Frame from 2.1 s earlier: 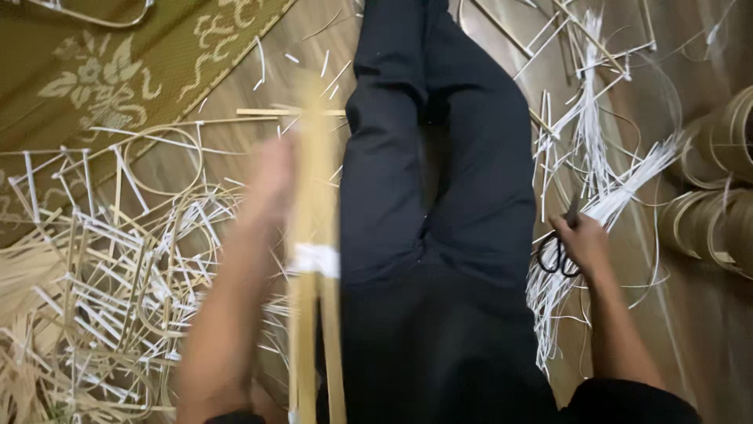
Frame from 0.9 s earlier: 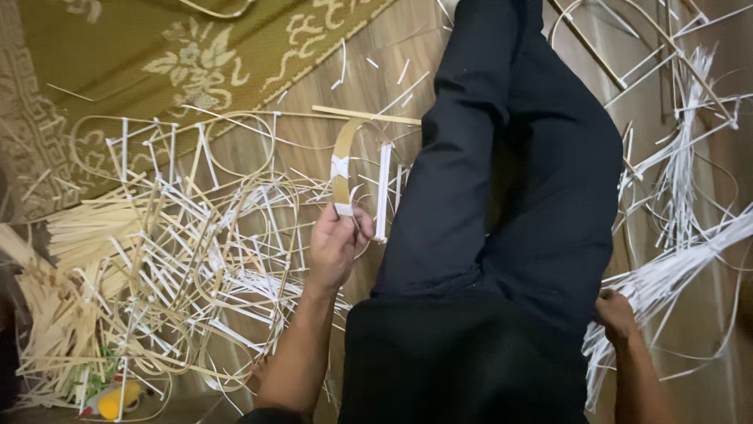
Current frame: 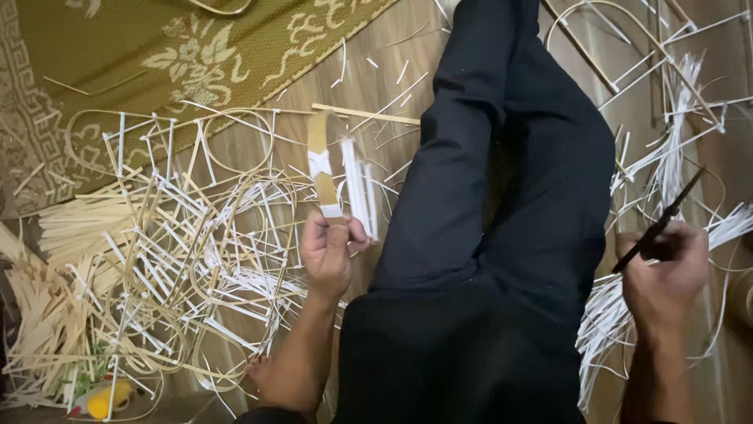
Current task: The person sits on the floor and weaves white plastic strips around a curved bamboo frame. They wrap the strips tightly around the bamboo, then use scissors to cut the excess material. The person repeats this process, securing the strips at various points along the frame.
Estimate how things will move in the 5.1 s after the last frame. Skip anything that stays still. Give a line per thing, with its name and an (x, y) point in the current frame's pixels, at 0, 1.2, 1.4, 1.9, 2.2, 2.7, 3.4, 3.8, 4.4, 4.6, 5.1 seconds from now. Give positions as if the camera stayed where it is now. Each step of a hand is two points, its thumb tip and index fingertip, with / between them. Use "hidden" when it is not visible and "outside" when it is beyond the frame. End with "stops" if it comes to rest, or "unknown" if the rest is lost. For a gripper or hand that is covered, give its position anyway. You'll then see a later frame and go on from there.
curved bamboo frame with white bindings: (332, 174) (372, 201) (370, 199) (378, 201) (384, 203) (392, 206) (387, 207) (363, 212) (372, 217) (427, 199) (387, 160)
black scissors: (657, 226) (424, 302) (421, 304) (424, 312) (432, 304) (435, 297) (437, 296) (450, 308) (441, 278) (453, 241) (505, 239)
left hand: (340, 226)/(348, 225) (368, 267)/(373, 258) (366, 267)/(372, 257) (370, 268)/(375, 258) (378, 264)/(383, 258) (386, 266)/(387, 262) (379, 267)/(385, 260) (326, 256)/(345, 258) (314, 243)/(327, 216) (405, 268)/(408, 255) (357, 205)/(370, 210)
right hand: (624, 237)/(644, 240) (403, 322)/(410, 327) (403, 324)/(409, 328) (407, 323)/(404, 333) (417, 315)/(411, 328) (421, 302)/(417, 322) (432, 288)/(433, 327) (422, 308)/(447, 318) (411, 296)/(428, 269) (419, 261)/(436, 243) (478, 233)/(475, 241)

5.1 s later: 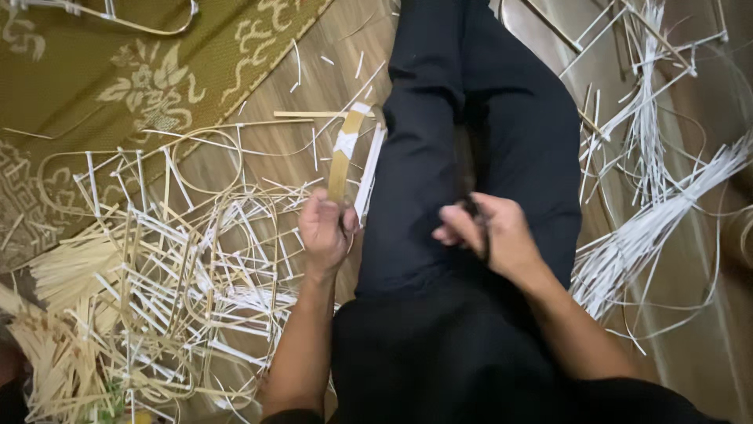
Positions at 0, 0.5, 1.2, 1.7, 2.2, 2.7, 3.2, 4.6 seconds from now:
curved bamboo frame with white bindings: (352, 155) (353, 197) (304, 184) (223, 132) (357, 40) (411, 38) (438, 39) (436, 51)
black scissors: (475, 218) (607, 206) (632, 221) hidden hidden hidden hidden hidden
left hand: (328, 203)/(343, 207) (329, 246)/(344, 243) (255, 235)/(274, 245) (90, 285)/(120, 295) (203, 124)/(222, 138) (266, 110)/(280, 123) (287, 110)/(295, 116) (276, 107)/(297, 126)
right hand: (448, 216)/(448, 223) (580, 202)/(573, 211) (611, 214)/(607, 221) (561, 245)/(571, 254) (590, 242)/(595, 246) (604, 104)/(623, 81) (611, 88)/(634, 75) (605, 136)/(634, 127)

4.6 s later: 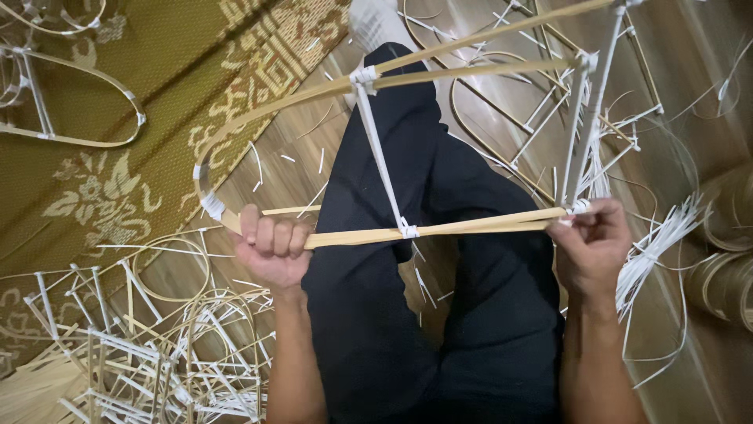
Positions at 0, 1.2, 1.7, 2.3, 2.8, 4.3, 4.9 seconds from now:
curved bamboo frame with white bindings: (386, 155) (408, 146) (397, 180) (368, 240) (341, 264) (363, 294) (357, 285)
left hand: (226, 222)/(251, 240) (251, 203)/(270, 224) (193, 244)/(227, 270) (166, 369)/(175, 380) outside (344, 356)/(360, 356) (344, 352)/(355, 355)
right hand: (558, 223)/(583, 214) (573, 212)/(588, 190) (580, 250)/(579, 215) (544, 279)/(534, 255) (515, 282)/(502, 259) (623, 269)/(624, 263) (591, 237)/(597, 233)

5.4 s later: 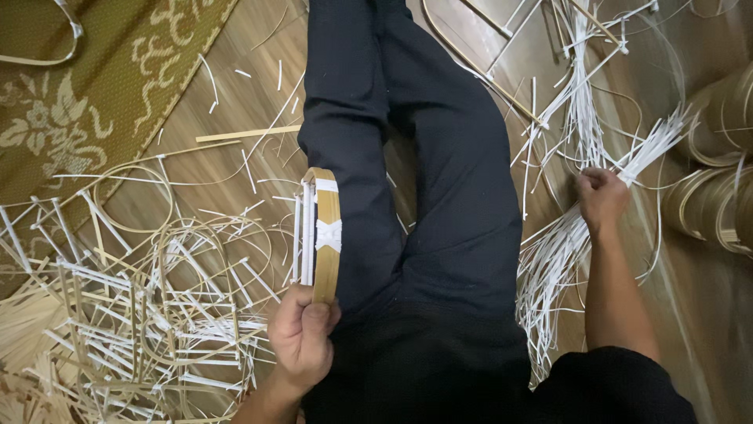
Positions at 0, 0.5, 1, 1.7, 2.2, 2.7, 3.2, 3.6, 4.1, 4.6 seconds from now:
curved bamboo frame with white bindings: (322, 236) (324, 236) (322, 236) (326, 232) (311, 244) (315, 256) (300, 248) (303, 241) stops
white plastic strip: hidden hidden hidden (548, 214) (683, 219) (419, 394) hidden hidden hidden hidden
left hand: (316, 305)/(330, 307) (317, 307)/(333, 309) (319, 310)/(330, 310) (324, 303)/(334, 306) (307, 314)/(325, 311) (307, 317)/(325, 319) (289, 313)/(310, 310) (289, 312)/(310, 307) (300, 312)/(318, 308) (305, 308)/(320, 308)
right hand: (579, 174)/(584, 170) (540, 169)/(550, 153) (541, 177)/(551, 171) (551, 224)/(552, 219) (697, 277)/(706, 256) outside/(359, 412) (667, 211)/(683, 203) (560, 223)/(579, 210) (520, 178)/(531, 176) (521, 184)/(532, 175)

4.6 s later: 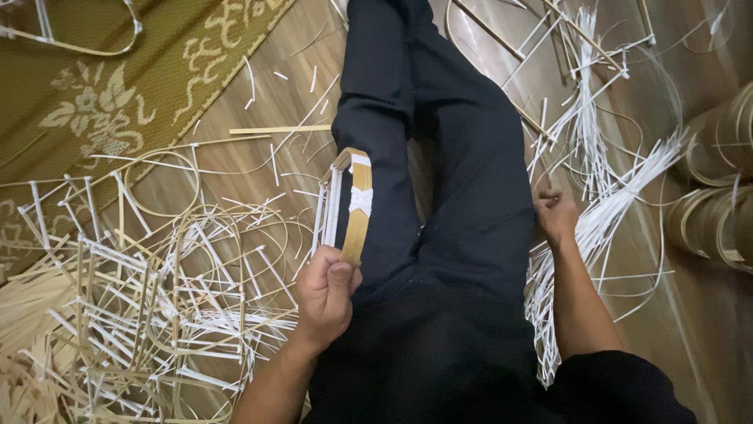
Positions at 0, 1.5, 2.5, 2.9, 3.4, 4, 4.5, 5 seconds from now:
curved bamboo frame with white bindings: (349, 204) (351, 198) (335, 172) (335, 163) (310, 155) (339, 175) (365, 199) (360, 195)
white plastic strip: (545, 188) (361, 341) (314, 215) (312, 213) (379, 186) (394, 201) (404, 224) (410, 237)
left hand: (343, 263)/(353, 271) (342, 250)/(356, 257) (332, 226)/(352, 229) (331, 211)/(340, 229) (301, 200)/(322, 211) (350, 212)/(362, 226) (383, 238)/(388, 241) (380, 246)/(380, 253)
right hand: (534, 193)/(544, 186) (408, 316)/(389, 302) (362, 241)/(378, 244) (365, 230)/(379, 231) (471, 174)/(482, 173) (434, 198)/(424, 164) (420, 231)/(420, 221) (427, 253)/(429, 255)

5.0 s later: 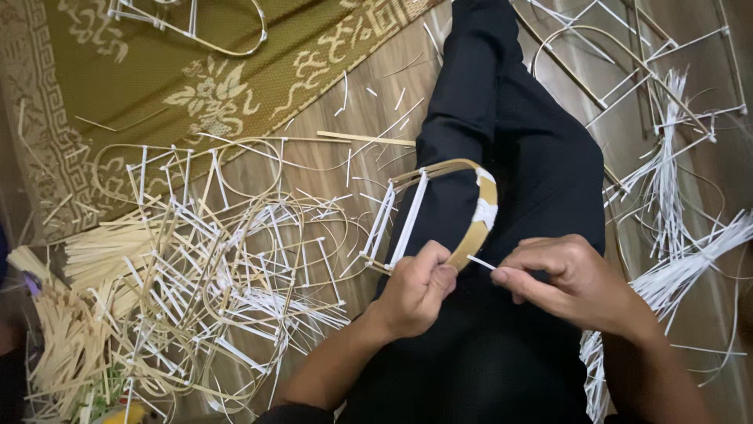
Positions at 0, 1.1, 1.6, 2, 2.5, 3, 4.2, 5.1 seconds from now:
curved bamboo frame with white bindings: (441, 216) (438, 219) (436, 218) (430, 215) (435, 216) (424, 212) (419, 206) (442, 226)
white plastic strip: (482, 263) (462, 286) (443, 277) (429, 271) (448, 277) (431, 266) (416, 256) (404, 259)
left hand: (452, 265)/(449, 272) (439, 268)/(438, 275) (425, 267)/(424, 278) (412, 265)/(415, 273) (433, 271)/(434, 278) (415, 259)/(414, 273) (403, 253)/(405, 265) (421, 275)/(426, 289)
right hand: (498, 280)/(498, 283) (476, 297)/(484, 302) (456, 288)/(459, 285) (436, 255)/(422, 218) (436, 256)/(435, 217) (440, 277)/(440, 284) (428, 264)/(430, 272) (390, 238)/(384, 237)

